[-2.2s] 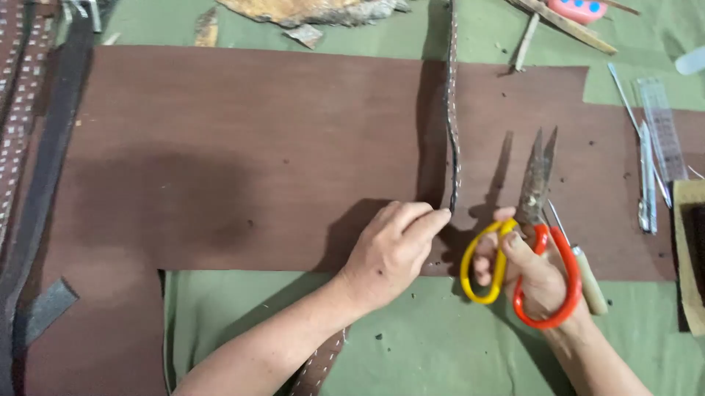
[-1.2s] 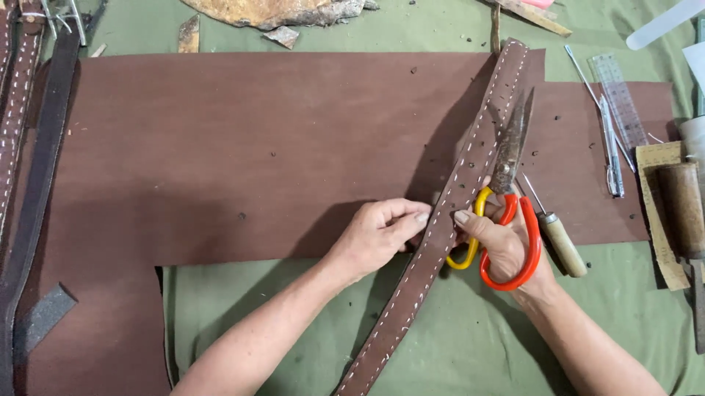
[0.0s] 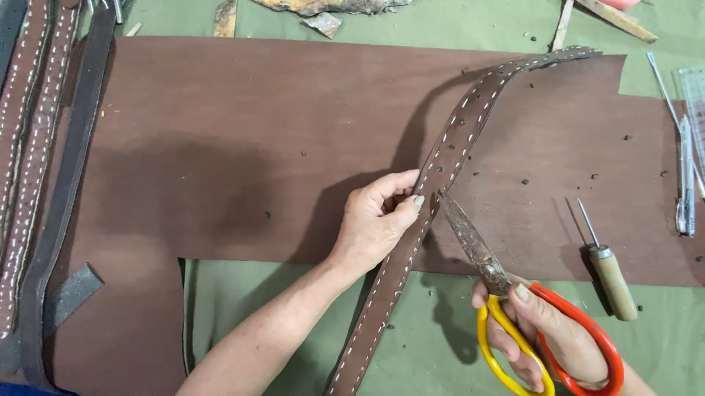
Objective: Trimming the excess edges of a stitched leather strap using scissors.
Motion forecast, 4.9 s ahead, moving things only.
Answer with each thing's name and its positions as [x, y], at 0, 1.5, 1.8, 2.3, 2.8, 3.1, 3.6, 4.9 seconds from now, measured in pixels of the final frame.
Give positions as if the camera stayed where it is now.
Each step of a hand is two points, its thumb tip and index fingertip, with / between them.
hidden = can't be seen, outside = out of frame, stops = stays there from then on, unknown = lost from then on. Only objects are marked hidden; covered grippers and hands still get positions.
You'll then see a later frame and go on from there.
scissors with red and yellow handles: [498, 285] [501, 288] [503, 286] [502, 272] [507, 271] [500, 270] [498, 271] [491, 266]
brown stitched leather strap with punched holes: [424, 215] [434, 203] [431, 210] [425, 211] [432, 203] [426, 206] [425, 207] [411, 207]
left hand: [416, 201]/[426, 181] [420, 213]/[436, 189] [422, 206]/[431, 181] [415, 202]/[427, 171] [418, 212]/[434, 194] [411, 213]/[433, 196] [414, 215]/[434, 200] [460, 241]/[469, 213]
right hand: [515, 287]/[472, 311] [491, 305]/[515, 311] [489, 305]/[514, 298] [489, 292]/[503, 267] [496, 295]/[501, 265] [487, 284]/[498, 256] [491, 286]/[498, 263] [486, 286]/[495, 281]

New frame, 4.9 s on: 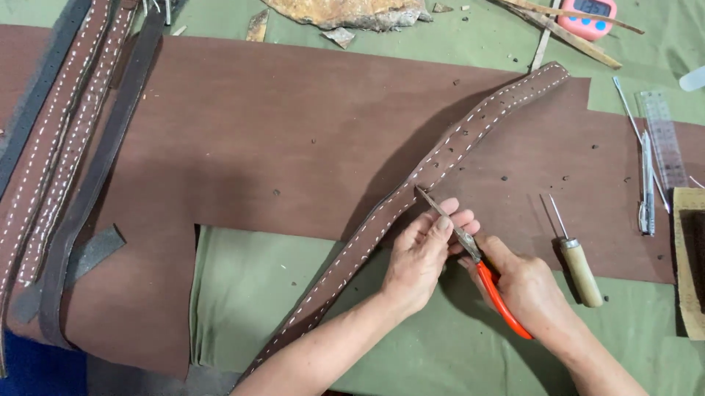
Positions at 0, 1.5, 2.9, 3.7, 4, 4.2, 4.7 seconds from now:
scissors with red and yellow handles: [473, 251] [470, 246] [469, 234] [474, 233] [473, 243] [480, 242] [480, 248]
brown stitched leather strap with punched holes: [405, 196] [429, 147] [409, 144] [415, 144] [410, 153] [411, 156] [438, 193]
left hand: [445, 222]/[456, 202] [448, 145]/[455, 152] [442, 187]/[480, 184] [445, 185]/[475, 176] [436, 147]/[443, 153] [432, 151]/[443, 160] [440, 152]/[431, 122]
right hand: [468, 268]/[476, 264] [454, 259]/[452, 256] [474, 241]/[475, 291] [460, 242]/[452, 254] [459, 252]/[450, 257] [488, 252]/[455, 264] [470, 259]/[457, 267]

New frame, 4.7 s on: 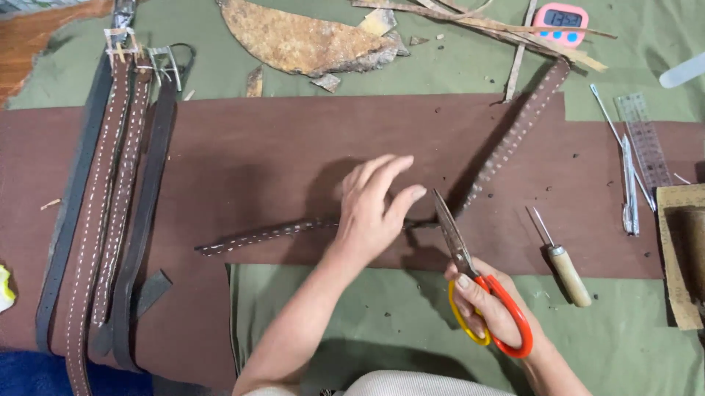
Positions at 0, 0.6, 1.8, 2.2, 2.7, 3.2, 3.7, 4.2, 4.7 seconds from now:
scissors with red and yellow handles: [465, 265] [493, 275] [474, 278] [470, 273] [468, 270] [466, 268] [466, 263] [468, 262] [462, 266]
brown stitched leather strap with punched holes: [421, 224] [436, 200] [443, 200] [445, 199] [442, 202] [438, 201] [442, 190] [421, 206] [419, 207]
left hand: [419, 189]/[409, 163] [434, 191]/[437, 184] [439, 190]/[440, 182] [440, 193]/[443, 188] [439, 191]/[443, 190] [435, 192]/[439, 199] [433, 188]/[434, 198] [436, 248]/[445, 238] [441, 234]/[467, 237]
right hand: [456, 277]/[448, 283] [518, 279]/[468, 289] [495, 279]/[450, 291] [481, 279]/[446, 283] [465, 280]/[449, 285] [464, 278]/[448, 289] [466, 271]/[451, 287] [475, 269]/[454, 286] [475, 268]/[456, 301]

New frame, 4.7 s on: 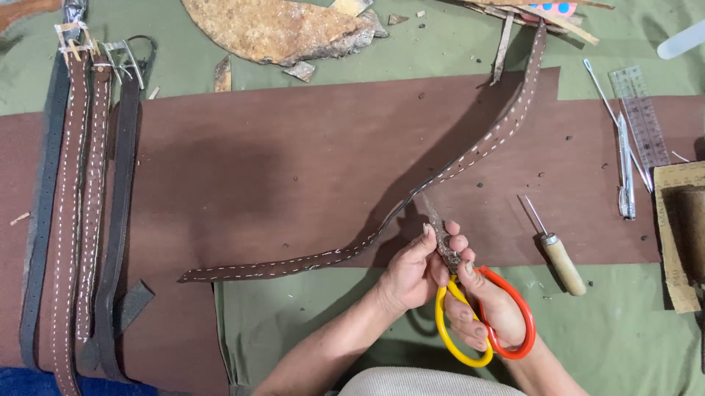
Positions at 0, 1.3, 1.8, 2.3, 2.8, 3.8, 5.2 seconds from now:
scissors with red and yellow handles: [452, 262] [474, 281] [469, 278] [466, 276] [449, 276] [441, 271] [450, 272]
brown stitched leather strap with punched holes: [405, 201] [426, 202] [426, 202] [426, 198] [426, 196] [420, 203] [429, 207]
left hand: [429, 229]/[455, 230] [416, 206]/[422, 219] [419, 206]/[429, 211] [422, 204]/[428, 192] [421, 206]/[424, 197] [415, 202]/[420, 204] [423, 207]/[428, 209]
right hand: [465, 263]/[446, 298] [509, 280]/[451, 305] [500, 277]/[447, 303] [495, 271]/[445, 298] [471, 274]/[429, 292] [425, 276]/[430, 293] [434, 283]/[436, 293]

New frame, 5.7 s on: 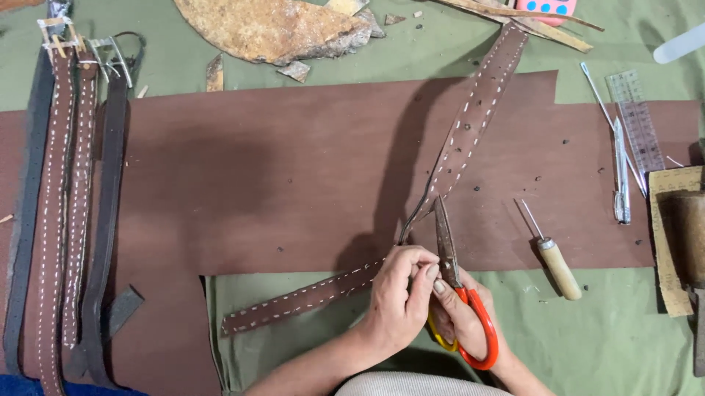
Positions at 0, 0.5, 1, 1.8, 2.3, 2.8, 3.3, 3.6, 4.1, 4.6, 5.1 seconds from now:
scissors with red and yellow handles: [451, 272] [455, 278] [448, 278] [465, 288] [468, 296] [446, 291] [444, 289] [441, 288] [443, 279] [448, 283] [452, 283]
left hand: [427, 269]/[432, 261] [438, 245]/[468, 232] [433, 244]/[455, 249] [417, 212]/[422, 213] [416, 218]/[422, 209] [419, 215]/[418, 206] [418, 211]/[423, 206] [415, 214]/[422, 208] [400, 238]/[395, 225] [419, 249]/[451, 239] [437, 255]/[465, 254]
right hand: [434, 283]/[432, 292] [441, 288]/[444, 310] [436, 287]/[444, 332] [477, 301]/[450, 315] [474, 314]/[448, 316] [441, 306]/[428, 310] [433, 301]/[433, 315] [437, 301]/[420, 305] [435, 290]/[425, 299] [443, 297]/[430, 307] [450, 297]/[437, 308]

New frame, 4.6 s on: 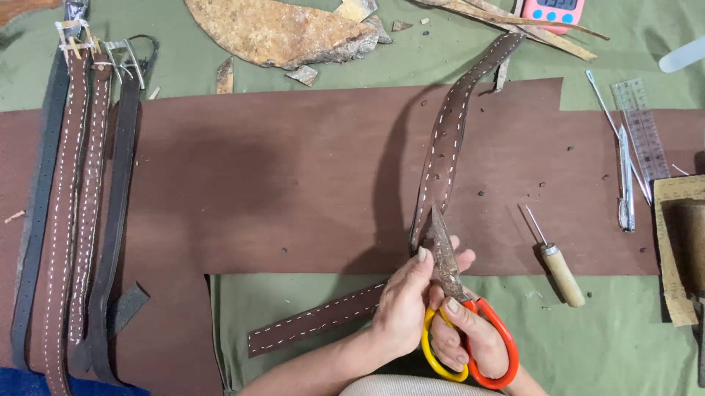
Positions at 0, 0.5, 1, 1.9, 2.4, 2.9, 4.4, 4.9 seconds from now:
left hand: [424, 253]/[456, 243] [441, 259]/[469, 259] [440, 261]/[466, 265] [425, 217]/[428, 213] [424, 222]/[424, 214] [427, 280]/[431, 265] [434, 267]/[461, 283] [431, 240]/[410, 203]
right hand: [447, 301]/[434, 310] [454, 301]/[440, 312] [448, 309]/[449, 275] [475, 306]/[433, 289] [453, 306]/[431, 305] [445, 297]/[438, 313] [443, 316]/[450, 276] [459, 305]/[444, 313]

